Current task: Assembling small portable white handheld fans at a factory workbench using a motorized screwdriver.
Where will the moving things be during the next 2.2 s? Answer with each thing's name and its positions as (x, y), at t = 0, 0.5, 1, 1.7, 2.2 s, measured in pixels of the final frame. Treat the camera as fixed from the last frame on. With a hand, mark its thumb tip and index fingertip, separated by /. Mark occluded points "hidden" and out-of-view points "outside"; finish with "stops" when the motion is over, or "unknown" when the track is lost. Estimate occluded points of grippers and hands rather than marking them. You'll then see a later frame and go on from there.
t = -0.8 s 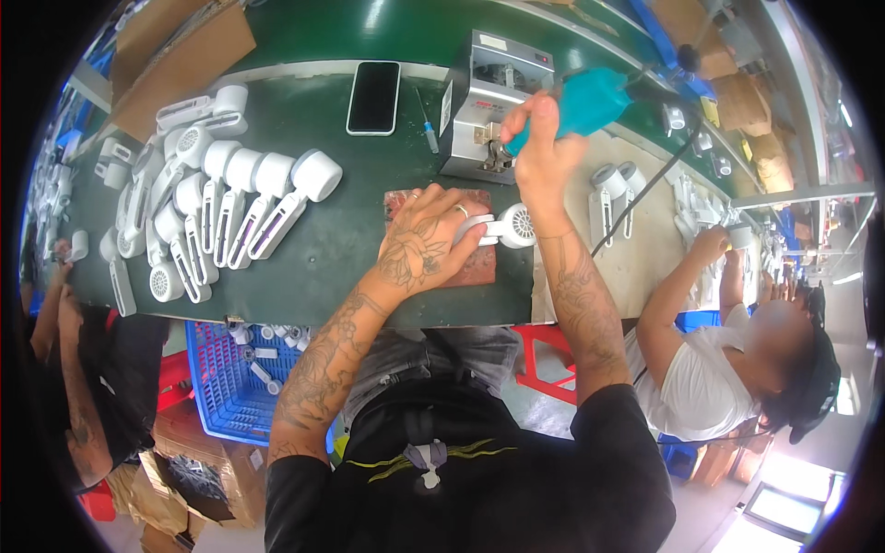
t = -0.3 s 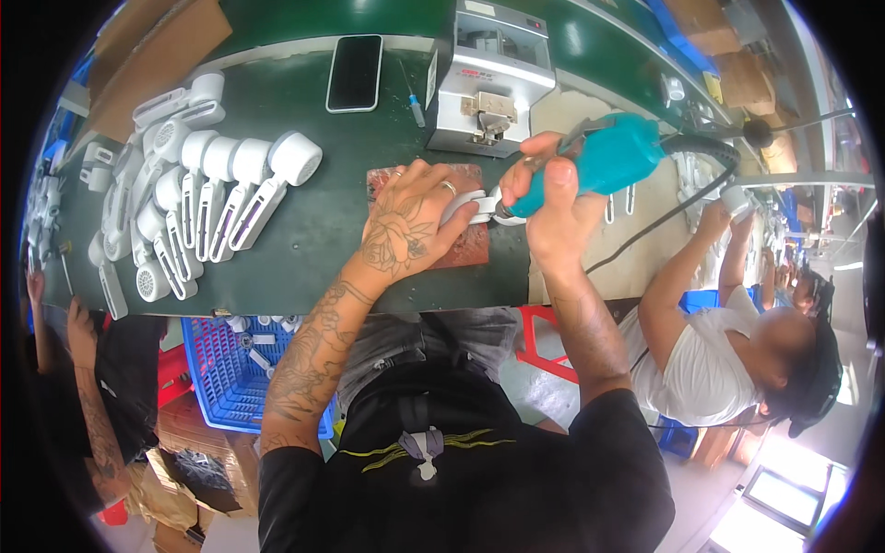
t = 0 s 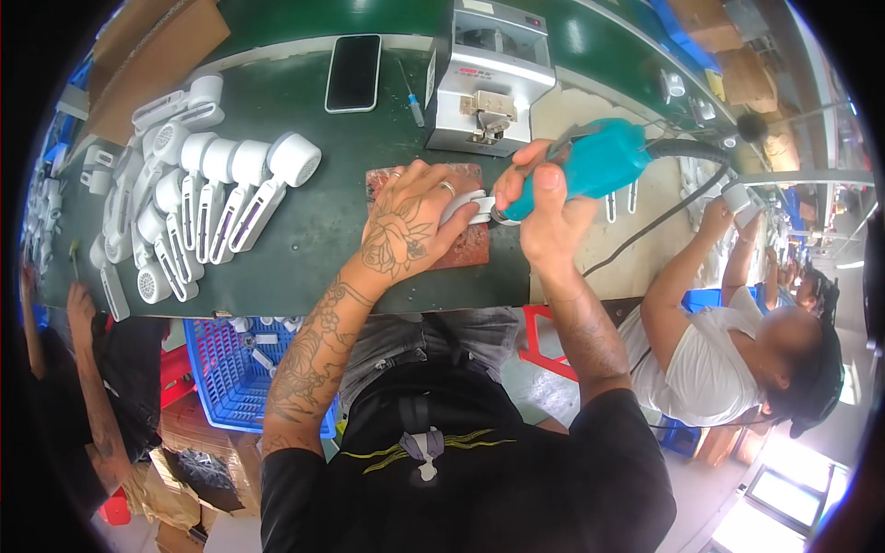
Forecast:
teal electric screwdriver: (584, 166) (584, 171) (631, 288) (559, 281) (573, 293)
white handheld fan: (480, 206) (477, 205) (462, 223) (116, 289) (105, 240)
left hand: (469, 209)/(465, 190) (470, 208)/(471, 187) (444, 243)/(441, 216) (123, 301)/(119, 304) (101, 254)/(91, 261)
right hand: (548, 166)/(520, 156) (547, 174)/(523, 169) (642, 316)/(577, 260) (547, 315)/(504, 261) (535, 317)/(514, 268)

